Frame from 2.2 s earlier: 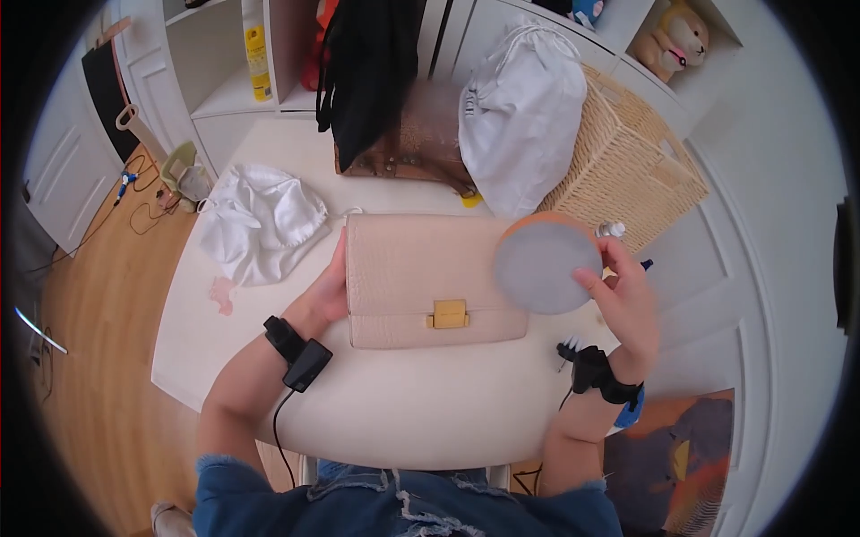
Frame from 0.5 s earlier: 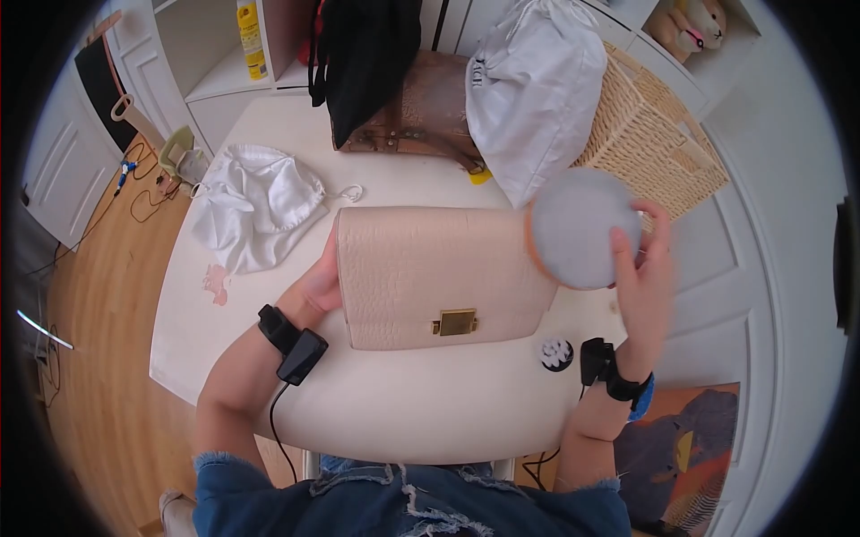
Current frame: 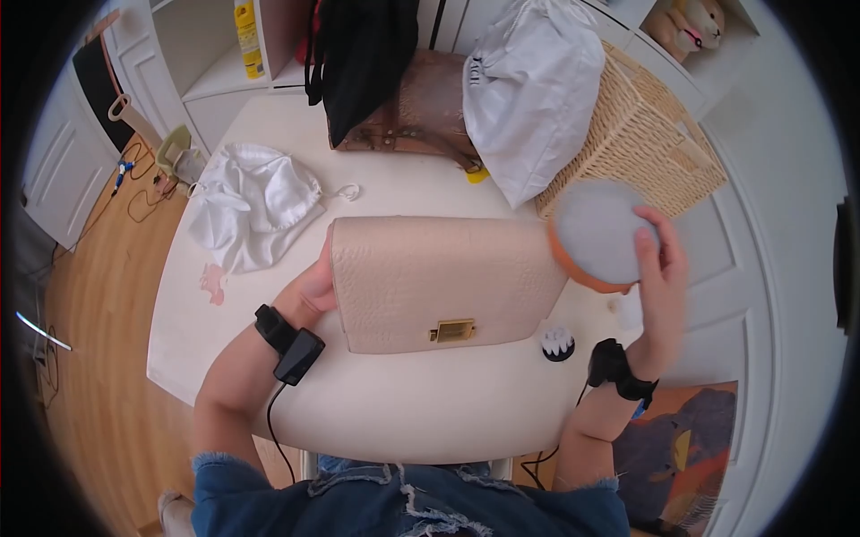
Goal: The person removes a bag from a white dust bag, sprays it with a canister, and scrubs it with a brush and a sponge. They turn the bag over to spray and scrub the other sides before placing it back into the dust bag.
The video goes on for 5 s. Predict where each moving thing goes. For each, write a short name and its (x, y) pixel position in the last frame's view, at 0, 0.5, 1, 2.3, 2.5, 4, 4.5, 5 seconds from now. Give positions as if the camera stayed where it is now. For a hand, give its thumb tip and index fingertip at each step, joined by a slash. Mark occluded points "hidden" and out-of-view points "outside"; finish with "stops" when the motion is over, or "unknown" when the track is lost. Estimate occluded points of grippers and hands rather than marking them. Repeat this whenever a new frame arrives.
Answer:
pink leather clutch bag: (443, 282) (442, 274) (439, 266) stops
round orange and grey sponge: (602, 235) (556, 219) (516, 227) (482, 206) (426, 231) (445, 270) (467, 294) (507, 284)
left hand: (337, 218)/(391, 234) (340, 214)/(394, 230) (341, 209)/(396, 222) (342, 209)/(397, 221) (342, 209)/(397, 222) (341, 206)/(396, 217) (338, 206)/(393, 214) (339, 204)/(390, 211)
right hand: (639, 230)/(633, 210) (586, 240)/(606, 195) (542, 257)/(574, 199) (496, 268)/(515, 222) (455, 300)/(455, 256) (490, 303)/(475, 282) (521, 318)/(502, 302) (562, 292)/(547, 282)

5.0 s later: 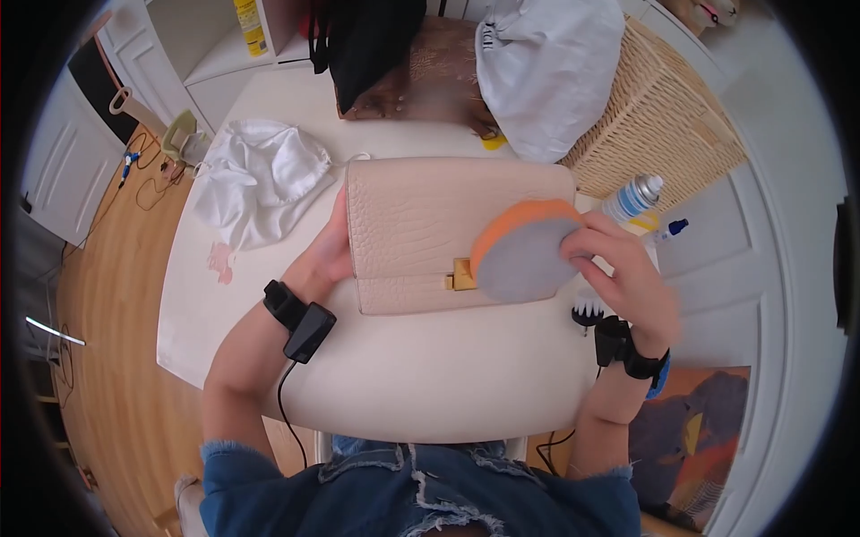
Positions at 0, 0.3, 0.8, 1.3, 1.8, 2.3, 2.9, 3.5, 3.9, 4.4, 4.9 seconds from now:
pink leather clutch bag: (454, 235) (455, 236) (452, 236) (453, 243) (457, 255) (467, 271) (471, 297) (472, 297) (476, 298) stops
round orange and grey sponge: (529, 252) (574, 216) (587, 209) (589, 192) (633, 203) (628, 209) (570, 269) (559, 255) (482, 279) (480, 308) (547, 285)
left hand: (349, 172)/(404, 179) (347, 177)/(401, 184) (344, 178)/(402, 186) (341, 182)/(399, 188) (350, 195)/(394, 204) (395, 245)/(422, 223) (378, 281)/(442, 248) (355, 277)/(441, 252) (391, 282)/(425, 249) (391, 289)/(423, 256) (395, 285)/(428, 255)
right hand: (587, 262)/(572, 251) (612, 250)/(608, 238) (625, 240)/(620, 230) (626, 220)/(621, 212) (669, 214)/(664, 209) (666, 217)/(663, 210) (608, 298)/(618, 273) (584, 313)/(590, 270) (556, 331)/(536, 295) (565, 357)/(544, 328) (608, 329)/(598, 298)

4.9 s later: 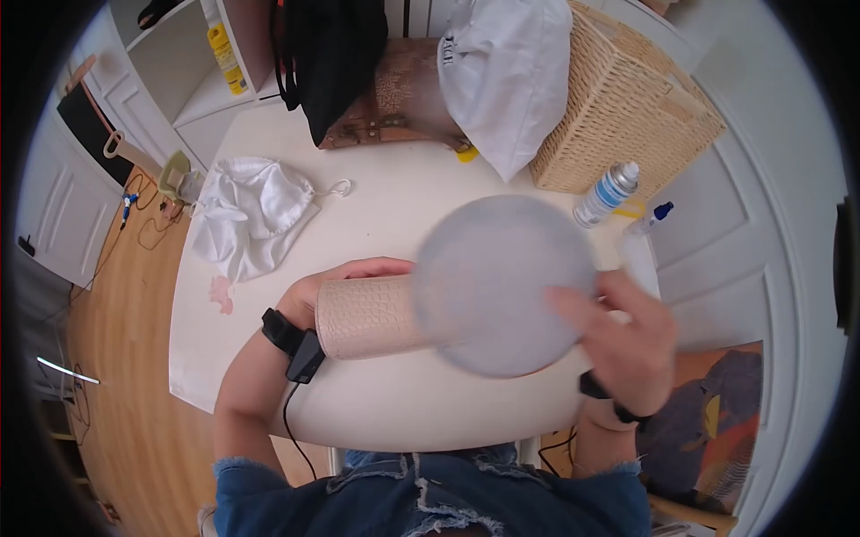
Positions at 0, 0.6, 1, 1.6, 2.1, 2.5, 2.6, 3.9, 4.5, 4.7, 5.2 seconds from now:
pink leather clutch bag: (457, 309) (446, 304) (458, 304) (457, 303) (450, 303) (447, 306) (448, 304) (435, 263) (435, 252) (434, 249) (435, 243)
round orange and grey sponge: (504, 286) (362, 294) (578, 271) (590, 273) (598, 262) (545, 258) (601, 237) (574, 216) (557, 262) (580, 214) (562, 231)
left hand: (372, 301)/(407, 271) (370, 283)/(395, 260) (389, 291)/(416, 268) (389, 289)/(413, 267) (390, 289)/(414, 267) (388, 284)/(411, 268) (388, 282)/(408, 265) (338, 232)/(367, 225) (338, 217)/(374, 217) (337, 213)/(374, 213) (336, 209)/(378, 209)
right hand: (575, 323)/(554, 293) (455, 328)/(418, 300) (627, 314)/(611, 278) (613, 349)/(629, 273) (633, 289)/(642, 272) (600, 275)/(611, 256) (628, 255)/(639, 243) (607, 241)/(620, 220) (589, 260)/(593, 215) (606, 237)/(619, 195) (593, 242)/(595, 198)

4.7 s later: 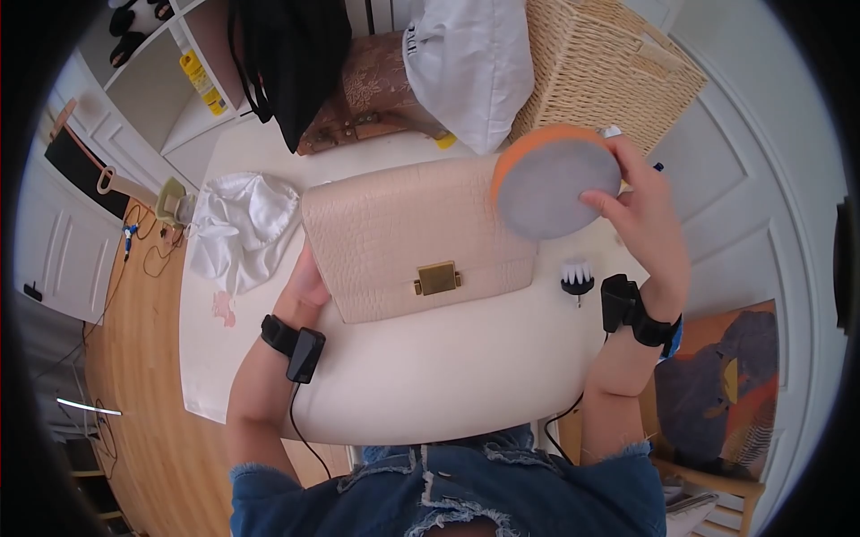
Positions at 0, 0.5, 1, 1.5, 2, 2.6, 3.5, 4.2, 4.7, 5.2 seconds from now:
pink leather clutch bag: (419, 238) (420, 232) (419, 233) (417, 237) (418, 238) (418, 243) (417, 257) (417, 243) stops
round orange and grey sponge: (555, 183) (539, 203) (537, 185) (501, 241) (492, 222) (537, 156) (468, 216) (528, 193) (528, 200) (516, 199)
left hand: (319, 215)/(357, 210) (318, 211)/(359, 205) (313, 210)/(356, 203) (311, 212)/(354, 203) (309, 212)/(354, 201) (306, 213)/(349, 197) (299, 219)/(354, 204) (304, 215)/(353, 205) (307, 210)/(356, 200) (308, 208)/(356, 197)
right hand: (586, 203)/(594, 158) (573, 210)/(569, 165) (570, 195)/(574, 155) (535, 238)/(523, 197) (531, 219)/(521, 174) (565, 169)/(577, 128) (515, 209)/(514, 144) (560, 197)/(558, 152) (559, 206)/(556, 162) (541, 201)/(541, 164)

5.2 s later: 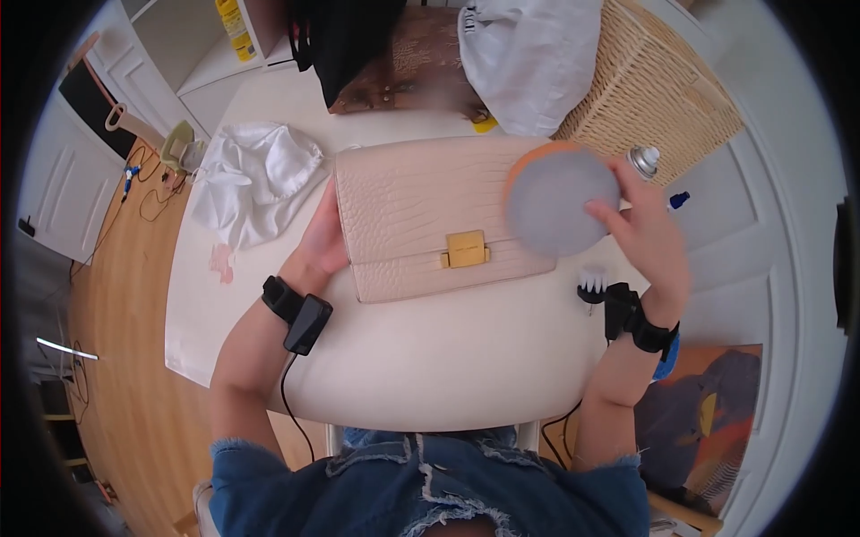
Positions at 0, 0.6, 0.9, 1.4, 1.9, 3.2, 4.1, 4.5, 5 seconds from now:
round orange and grey sponge: (562, 199) (535, 213) (521, 213) (487, 216) (412, 243) (486, 233) (536, 238) (535, 227) (531, 219)
right hand: (587, 206)/(592, 170) (562, 212)/(566, 182) (547, 210)/(553, 174) (514, 222)/(519, 176) (444, 250)/(451, 190) (515, 230)/(523, 174) (572, 237)/(577, 202) (570, 227)/(578, 190) (559, 216)/(569, 180)

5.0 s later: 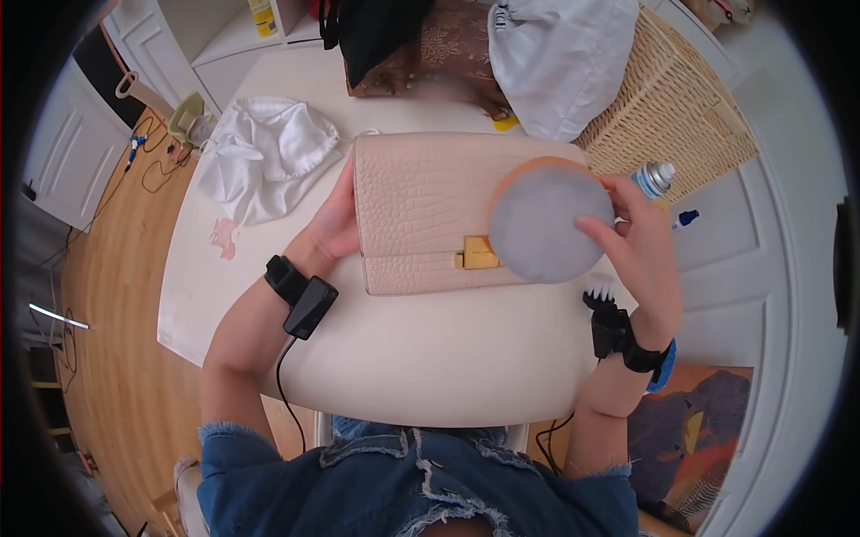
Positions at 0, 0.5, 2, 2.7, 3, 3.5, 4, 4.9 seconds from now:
pink leather clutch bag: (466, 212) (466, 216) hidden (470, 233) (472, 225) (470, 213) (475, 226) (490, 232)
round orange and grey sponge: (551, 220) (570, 186) (429, 155) (604, 192) (639, 243) (612, 260) stops
right hand: (580, 221)/(592, 186) (587, 202)/(602, 178) (470, 125)/(474, 99) (634, 213)/(643, 179) (668, 254)/(678, 229) (649, 269)/(665, 245) (562, 215)/(575, 154) (538, 289)/(593, 236)

